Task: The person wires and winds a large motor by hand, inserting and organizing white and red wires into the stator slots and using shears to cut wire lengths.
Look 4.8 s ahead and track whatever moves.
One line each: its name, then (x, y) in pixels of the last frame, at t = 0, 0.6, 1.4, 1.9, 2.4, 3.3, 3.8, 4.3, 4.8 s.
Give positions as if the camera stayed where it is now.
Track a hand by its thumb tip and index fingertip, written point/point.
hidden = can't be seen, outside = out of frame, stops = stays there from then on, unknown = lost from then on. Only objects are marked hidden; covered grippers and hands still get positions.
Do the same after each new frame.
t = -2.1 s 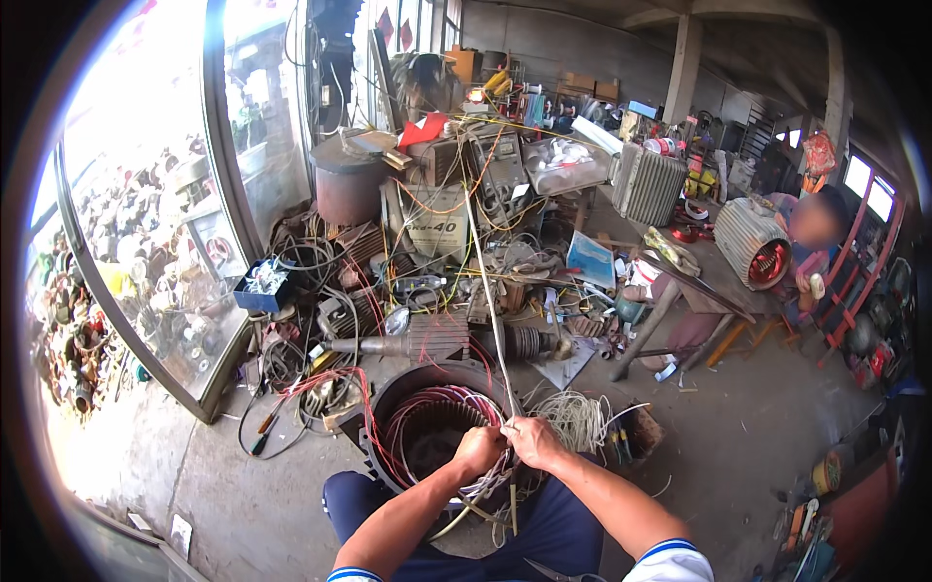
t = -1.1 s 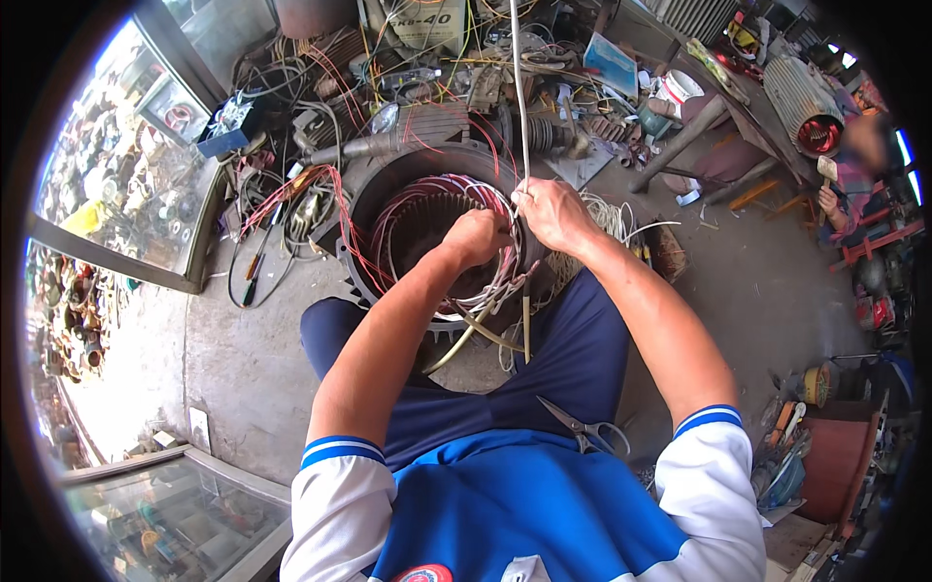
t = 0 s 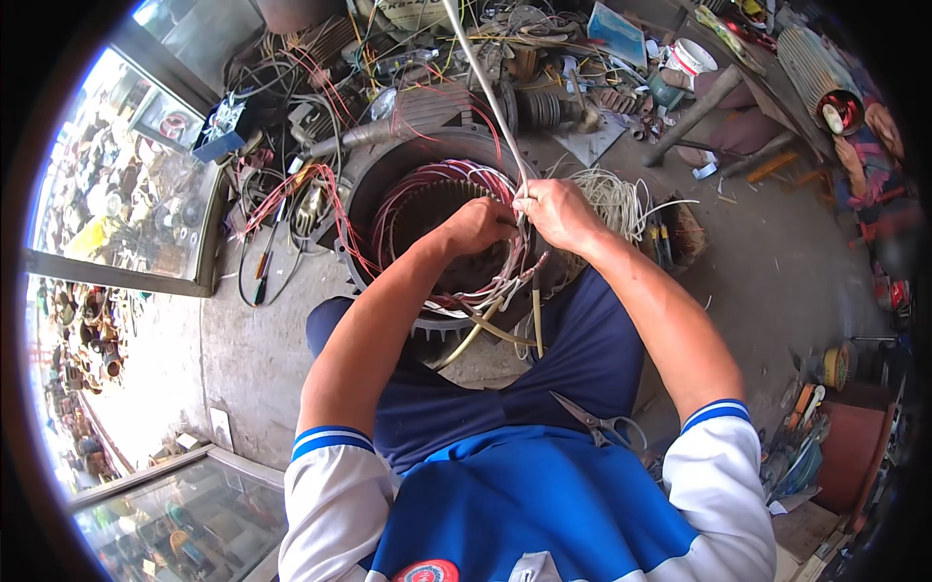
white insulating sleeve: (488, 90) (537, 97) (574, 94) (530, 114) (502, 86) (568, 52) (572, 132) (562, 146) (539, 127)
left hand: (513, 237)/(513, 227) (508, 257)/(517, 245) (520, 254)/(520, 252) (520, 253)/(516, 255) (522, 258)/(520, 257) (568, 61)/(601, 115) (547, 138)/(546, 197) (528, 179)/(524, 178) (474, 245)/(475, 244)
right hand: (516, 202)/(518, 203) (528, 191)/(530, 198) (537, 186)/(533, 199) (523, 199)/(522, 216) (513, 142)/(514, 156) unknown

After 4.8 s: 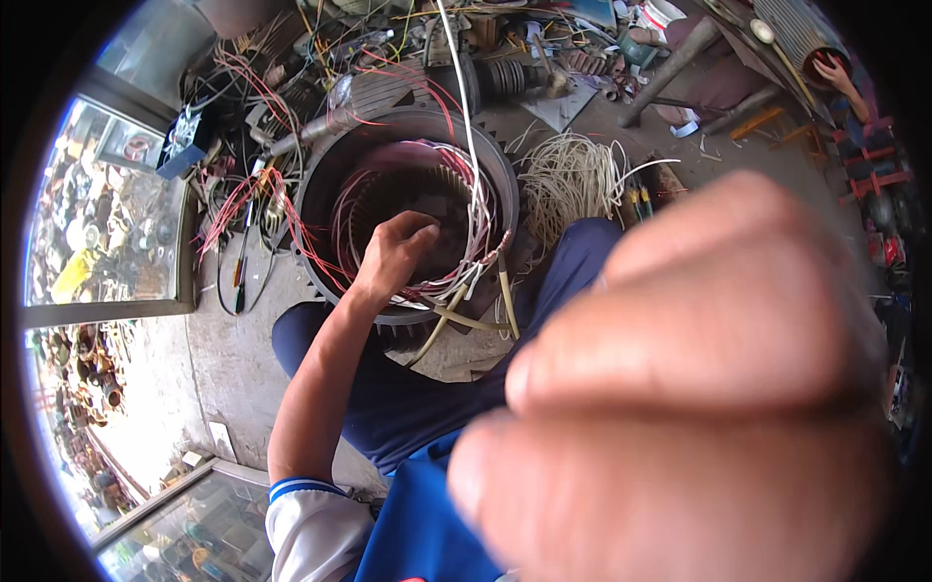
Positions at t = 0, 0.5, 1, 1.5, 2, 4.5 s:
white insulating sleeve: (463, 102) (463, 102) (463, 102) (449, 106) (508, 102) (487, 146)
left hand: (432, 231)/(435, 229) (436, 231)/(439, 226) (488, 228)/(476, 233) (509, 252)/(491, 246) (511, 248)/(493, 242) (479, 7)/(483, 7)
right hand: (571, 397)/(528, 372) (647, 520)/(618, 533) (490, 197)/(503, 181) (495, 188)/(509, 171) (532, 124)/(534, 123) (523, 277)/(523, 275)

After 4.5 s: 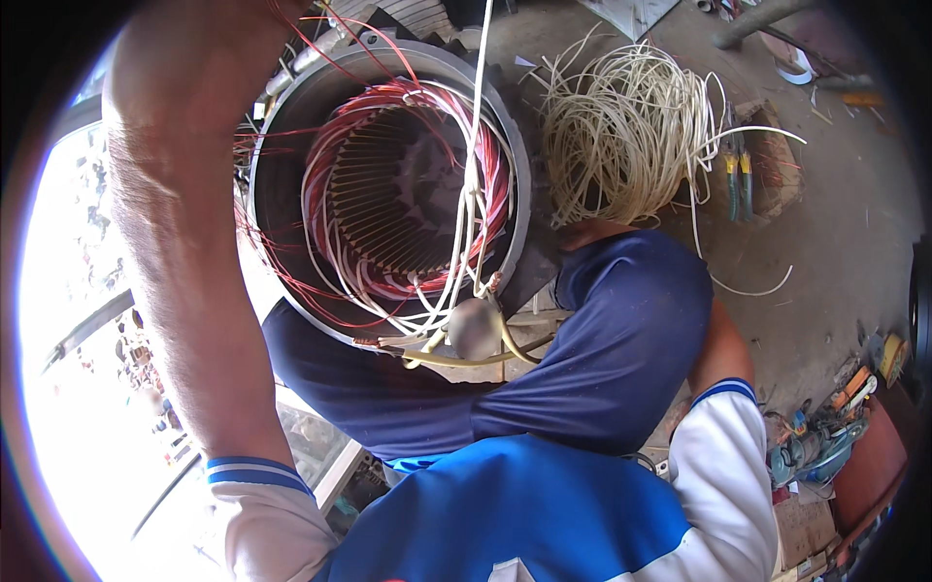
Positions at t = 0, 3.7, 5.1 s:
white insulating sleeve: hidden (858, 509) (415, 115)
white sleeving offcut: hidden (657, 269) (503, 390)
red copper lead wires: (316, 74) (316, 74) outside

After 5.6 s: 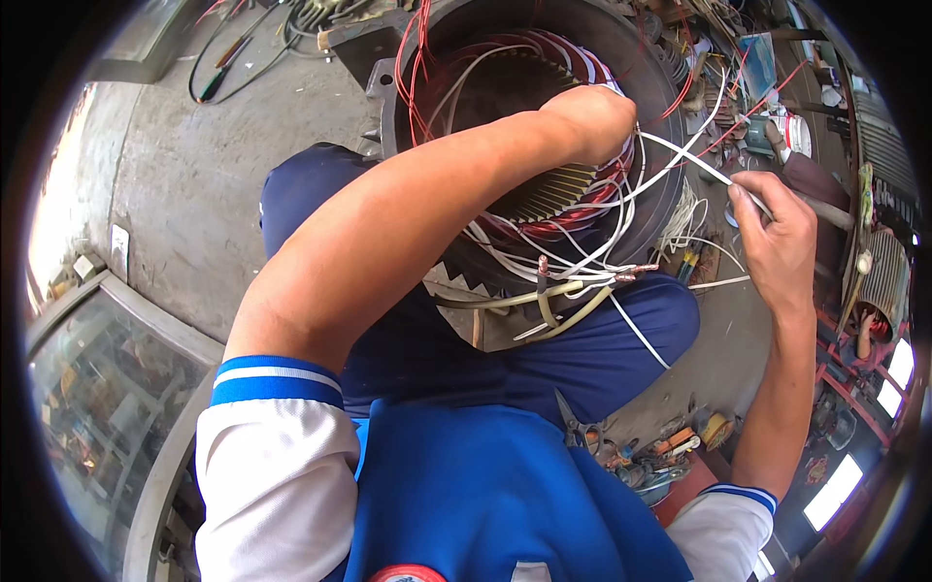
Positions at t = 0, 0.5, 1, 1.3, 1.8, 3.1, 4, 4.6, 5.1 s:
white insulating sleeve: (721, 176) (718, 188) (718, 194) (721, 186) (758, 172) (729, 124) (764, 426) (714, 364) (673, 393)
white sleeving offcut: (641, 333) (642, 336) (639, 333) (646, 348) (655, 389) (658, 363) (691, 404) (658, 359) (675, 368)
metal shears: (574, 426) (574, 426) (574, 426) (574, 426) (574, 426) (574, 426) (574, 426) (558, 412) (620, 433)
red copper lead wires: (735, 122) (734, 133) (726, 141) (754, 116) (757, 146) (761, 163) hidden hidden hidden
left hand: (611, 144)/(612, 140) (619, 168)/(626, 160) (621, 178)/(618, 170) (616, 179)/(615, 173) (599, 184)/(605, 178) (593, 183)/(599, 178) (758, 430)/(760, 416) (709, 373)/(707, 358) (668, 398)/(671, 387)
right hand: (739, 192)/(738, 184) (732, 199)/(733, 190) (728, 202)/(730, 192) (761, 197)/(759, 187) (857, 189)/(854, 185) (816, 142)/(813, 145) (757, 434)/(767, 441) (550, 441)/(577, 411) (591, 449)/(609, 421)

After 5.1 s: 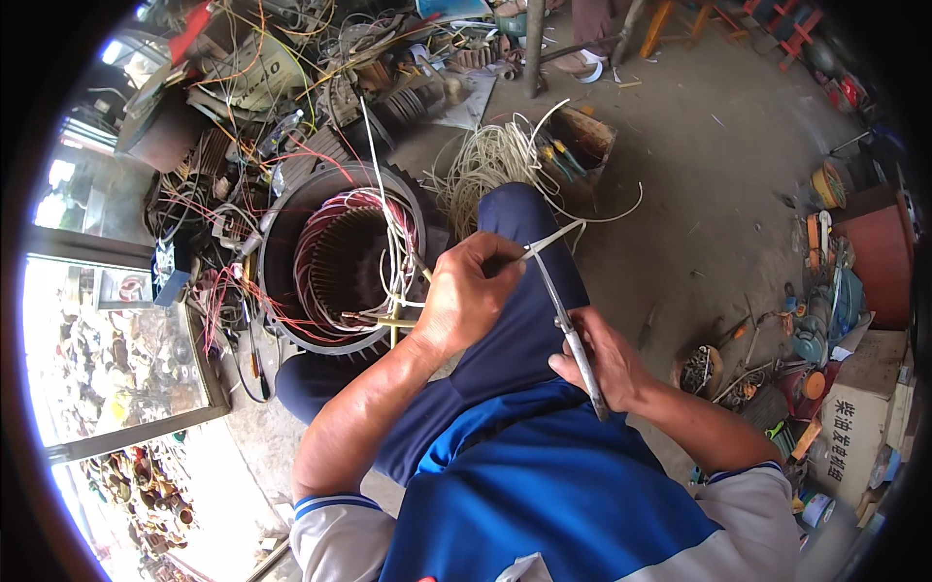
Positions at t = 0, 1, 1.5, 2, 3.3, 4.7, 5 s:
white insulating sleeve: (521, 256) (680, 301) (564, 249) (568, 250) (451, 14) hidden hidden
white sleeving offcut: (568, 228) (508, 256) stops
metal shears: (566, 326) (520, 358) hidden hidden (553, 365) stops
red copper lead wires: hidden (267, 169) (322, 138) (326, 86) (391, 50) (336, 80) (202, 27)
left hand: (518, 265)/(515, 256) (663, 326)/(656, 318) (376, 200)/(365, 199) (349, 150)/(348, 150) (390, 147)/(402, 164) (388, 160)/(399, 174) (311, 52)/(344, 74)
right hand: (550, 364)/(564, 327) (520, 374)/(504, 329) (490, 278)/(470, 304) (493, 286)/(475, 311) (391, 123)/(394, 131) outside outside

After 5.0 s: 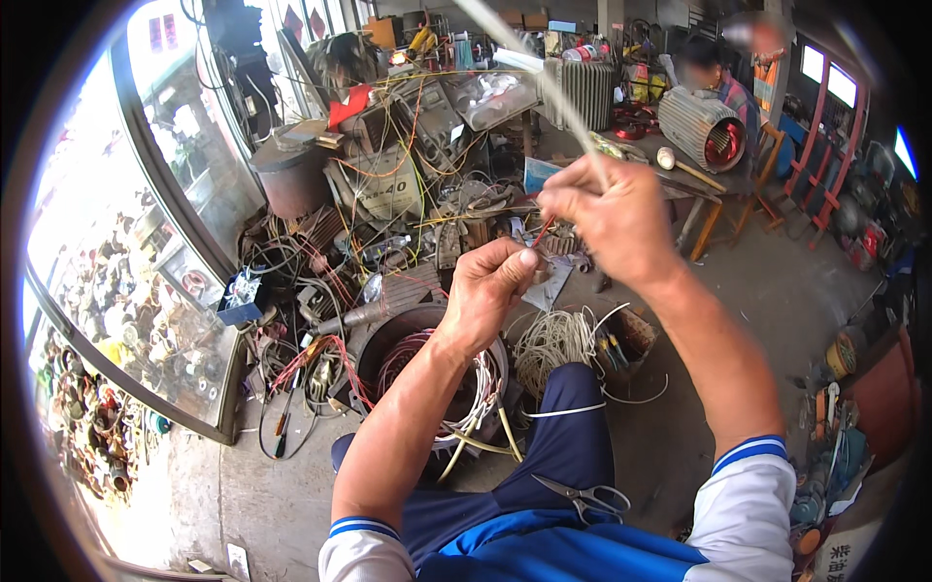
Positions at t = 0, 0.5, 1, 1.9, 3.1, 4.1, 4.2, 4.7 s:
white insulating sleeve: (553, 90) (680, 203) (612, 211) (716, 213) (708, 208) (536, 162) (520, 172) (481, 206)
red copper lead wires: (540, 237) (513, 281) (532, 296) (559, 281) (564, 270) (488, 304) (483, 305) (464, 317)
left hand: (530, 249)/(537, 268) (543, 294)/(523, 259) (541, 299)/(531, 300) (557, 296)/(562, 303) (566, 299)/(564, 269) (490, 328)/(488, 325) (489, 326)/(487, 324) (483, 342)/(482, 337)
right hand: (553, 182)/(557, 184) (674, 119)/(652, 117) (577, 234)/(572, 221) (629, 226)/(616, 228) (593, 231)/(589, 236) (495, 263)/(501, 275) (490, 277)/(495, 286) (469, 298)/(475, 305)

